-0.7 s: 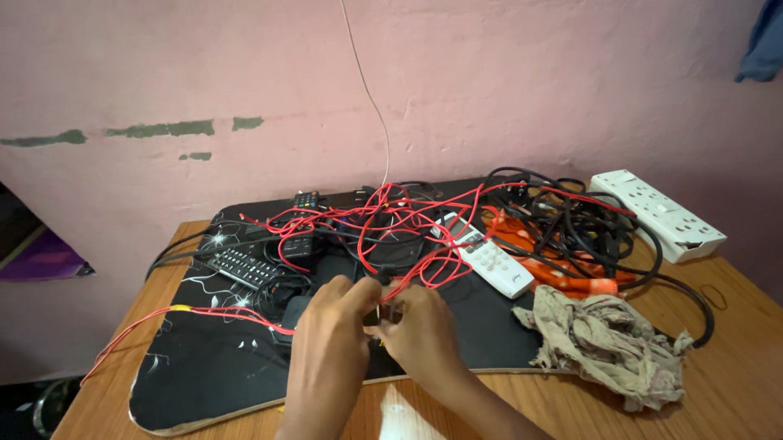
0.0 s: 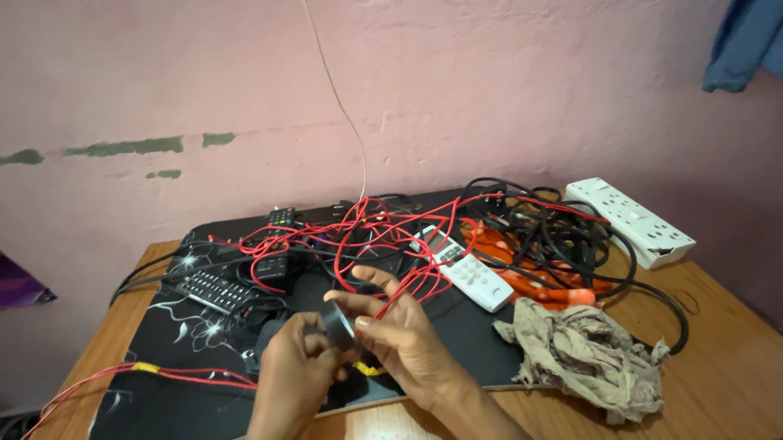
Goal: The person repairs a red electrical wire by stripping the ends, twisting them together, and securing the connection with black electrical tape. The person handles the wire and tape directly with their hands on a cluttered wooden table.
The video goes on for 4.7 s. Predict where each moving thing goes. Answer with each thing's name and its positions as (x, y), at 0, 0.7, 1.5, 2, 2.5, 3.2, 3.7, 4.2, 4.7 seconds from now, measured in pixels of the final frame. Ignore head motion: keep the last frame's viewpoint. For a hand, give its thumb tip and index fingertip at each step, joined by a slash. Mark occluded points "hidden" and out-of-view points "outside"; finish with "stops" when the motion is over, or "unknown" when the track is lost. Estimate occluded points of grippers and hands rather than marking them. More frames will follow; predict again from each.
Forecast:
black electrical tape roll: (339, 325) (334, 353) (373, 347) (362, 326) (351, 305) (336, 294) (326, 302) (368, 348) (363, 355)
red electrical wire: (391, 299) (380, 311) (390, 300) (395, 301) (366, 284) (378, 296) (373, 296) (377, 297) (370, 305)
left hand: (338, 343)/(333, 328) (330, 345)/(337, 326) (355, 347)/(346, 319) (354, 328)/(350, 317) (332, 316)/(341, 287) (349, 322)/(335, 303) (355, 324)/(339, 298) (339, 338)/(344, 312) (331, 325)/(328, 319)
right hand: (360, 320)/(357, 273) (348, 325)/(351, 331) (362, 314)/(366, 319) (361, 319)/(371, 313) (352, 327)/(367, 313) (360, 325)/(364, 305) (364, 315)/(354, 301) (364, 314)/(359, 318) (353, 328)/(341, 312)

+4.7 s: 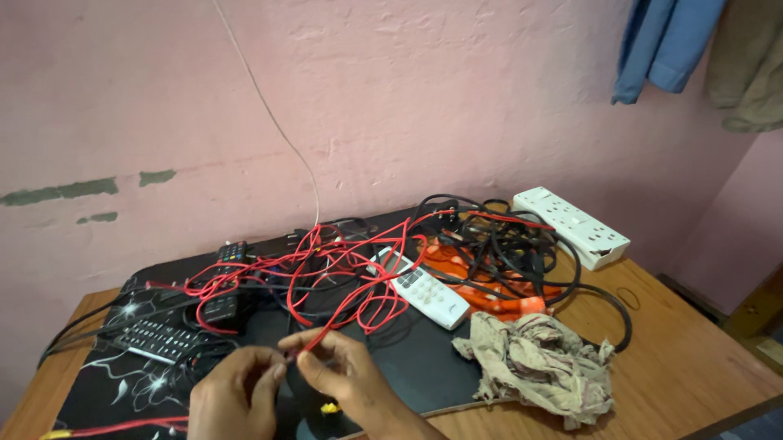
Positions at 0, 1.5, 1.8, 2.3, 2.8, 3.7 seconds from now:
black electrical tape roll: (311, 394) (319, 360) (318, 366) (313, 367) (315, 367) hidden
left hand: (278, 363)/(275, 358) (292, 355)/(287, 346) (290, 357)/(288, 346) (285, 369)/(291, 346) (284, 361)/(287, 351) (291, 370)/(287, 365)
right hand: (298, 365)/(285, 349) (304, 354)/(302, 337) (303, 358)/(299, 327) (299, 363)/(287, 336) (298, 366)/(297, 347) (301, 363)/(296, 345)

